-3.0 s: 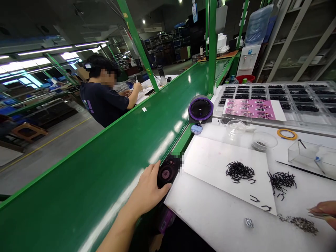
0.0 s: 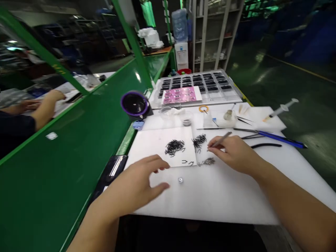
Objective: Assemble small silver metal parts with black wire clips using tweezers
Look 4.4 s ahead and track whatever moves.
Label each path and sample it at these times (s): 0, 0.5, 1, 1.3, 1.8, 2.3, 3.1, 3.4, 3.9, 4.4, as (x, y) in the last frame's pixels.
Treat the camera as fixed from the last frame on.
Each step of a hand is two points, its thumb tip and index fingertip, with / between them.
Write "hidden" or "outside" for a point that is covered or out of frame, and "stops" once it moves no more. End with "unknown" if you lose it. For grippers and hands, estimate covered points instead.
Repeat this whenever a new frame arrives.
steel tweezers: (219, 141) (213, 141) (217, 145) (214, 150) (214, 152) (214, 151) (213, 152) (221, 148) (224, 149) (223, 150)
small silver metal block: (181, 181) (179, 180) (191, 154) (193, 160) (191, 155) (192, 155) (192, 155) (194, 157) (198, 160) (197, 159)
left hand: (159, 182)/(162, 168) (179, 180)/(179, 181) (192, 157)/(193, 155) (193, 162)/(198, 162) (192, 158)/(196, 158) (192, 158)/(197, 156) (192, 156)/(197, 156) (195, 158)/(199, 157) (199, 161)/(205, 161) (198, 161)/(204, 161)
right hand: (211, 149)/(208, 152) (211, 149)/(208, 150) (206, 153)/(204, 152) (204, 159)/(201, 158) (205, 160)/(201, 160) (205, 160)/(201, 160) (205, 160)/(201, 161) (206, 158)/(203, 156) (205, 158)/(202, 155) (204, 158)/(200, 154)

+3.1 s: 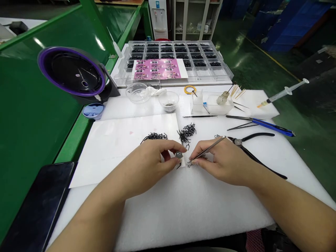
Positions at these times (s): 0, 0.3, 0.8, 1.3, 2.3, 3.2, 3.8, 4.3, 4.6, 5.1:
steel tweezers: (207, 149) (220, 144) (227, 148) (225, 149) (231, 149) (209, 147) (208, 149) (207, 150) (208, 149) (226, 142)
small silver metal block: (179, 155) (181, 156) (187, 161) (186, 159) (189, 156) (181, 150) (175, 146) (176, 146) (179, 147) (185, 151)
left hand: (180, 157)/(185, 154) (184, 159)/(188, 156) (190, 163)/(196, 160) (188, 162)/(194, 161) (187, 155)/(196, 167) (175, 146)/(185, 151) (176, 152)/(185, 148) (180, 150)/(186, 149) (183, 150)/(187, 145) (191, 155)/(196, 151)
right hand: (196, 160)/(191, 161) (200, 159)/(196, 158) (200, 161)/(195, 158) (198, 160)/(192, 156) (198, 157)/(195, 155) (196, 159)/(191, 160) (197, 161)/(190, 162) (196, 161)/(190, 162) (196, 159)/(192, 160) (200, 152)/(196, 149)

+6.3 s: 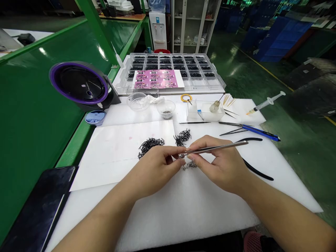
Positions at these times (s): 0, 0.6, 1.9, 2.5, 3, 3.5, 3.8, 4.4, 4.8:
steel tweezers: (214, 148) (217, 151) (171, 173) (172, 162) (215, 138) (217, 156) (215, 155) (212, 155) (212, 159)
small silver metal block: (182, 155) (181, 157) hidden (145, 134) (178, 154) (181, 158) stops
black U-shaped wire clip: hidden hidden hidden hidden (188, 145) (183, 152) stops
left hand: (186, 159)/(194, 153) (182, 156)/(192, 157) (155, 134)/(163, 132) (157, 135)/(161, 130) (187, 158)/(190, 151) (188, 162)/(193, 163) (188, 162)/(194, 164) (189, 162)/(192, 166) (188, 163)/(189, 169)
right hand: (192, 156)/(190, 154) (191, 158)/(189, 156) (176, 171)/(168, 172) (176, 164)/(174, 167) (190, 146)/(190, 142) (189, 152)/(183, 150) (189, 153)/(181, 150) (188, 154)/(179, 151) (189, 154)/(181, 153)

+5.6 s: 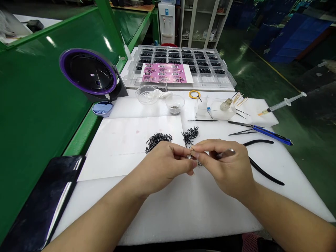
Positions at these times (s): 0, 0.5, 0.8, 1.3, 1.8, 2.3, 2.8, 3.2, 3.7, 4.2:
steel tweezers: (225, 154) (223, 153) (221, 149) (224, 144) (226, 134) (216, 143) (229, 132) (217, 128) (211, 127) (209, 140)
small silver metal block: (190, 157) (190, 156) (190, 155) (190, 152) (196, 181) stops
black U-shaped wire clip: (191, 150) (191, 149) (191, 149) (194, 143) (209, 129) (196, 142) (161, 132) hidden hidden hidden
left hand: (195, 163)/(198, 170) (196, 161)/(195, 171) (196, 161)/(196, 169) (197, 160)/(195, 167) (186, 179)/(203, 178) (188, 144)/(194, 141) (158, 134)/(159, 135) (142, 140)/(143, 143) (152, 133)/(152, 136) (188, 186)/(189, 174)
right hand: (195, 154)/(191, 153) (194, 153)/(190, 151) (193, 151)/(189, 150) (198, 143)/(196, 140) (211, 127)/(210, 127) (199, 140)/(197, 144) (219, 123)/(206, 133) (210, 130)/(216, 139) (209, 134)/(207, 138) (200, 151)/(196, 151)

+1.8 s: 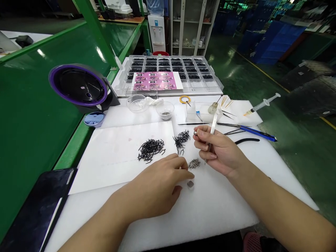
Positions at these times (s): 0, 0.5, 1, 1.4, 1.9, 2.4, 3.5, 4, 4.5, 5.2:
steel tweezers: (211, 137) (202, 146) (214, 135) (205, 132) (200, 130) (198, 143) (198, 148) (197, 148) (197, 150) (195, 154)
small silver metal block: (191, 185) (191, 185) (191, 185) (191, 185) (191, 185) (191, 185) (174, 178) (173, 179) (171, 175) (172, 160)
black U-shaped wire clip: (195, 133) (184, 147) (152, 139) hidden hidden hidden hidden hidden hidden hidden
left hand: (178, 183)/(195, 180) (177, 149)/(183, 146) (149, 141)/(150, 142) (134, 148)/(136, 150) (143, 141)/(144, 143) (181, 190)/(182, 178) (167, 183)/(175, 182) (166, 184)/(175, 182) (167, 178)/(172, 174) (169, 165)/(171, 161)
right hand: (197, 131)/(197, 131) (186, 145)/(185, 148) (204, 127)/(195, 137) (199, 134)/(205, 141) (198, 138)/(197, 141) (190, 154)/(187, 155) (190, 161)/(187, 162) (189, 161)/(187, 162) (188, 163)/(184, 164) (187, 166)/(182, 167)

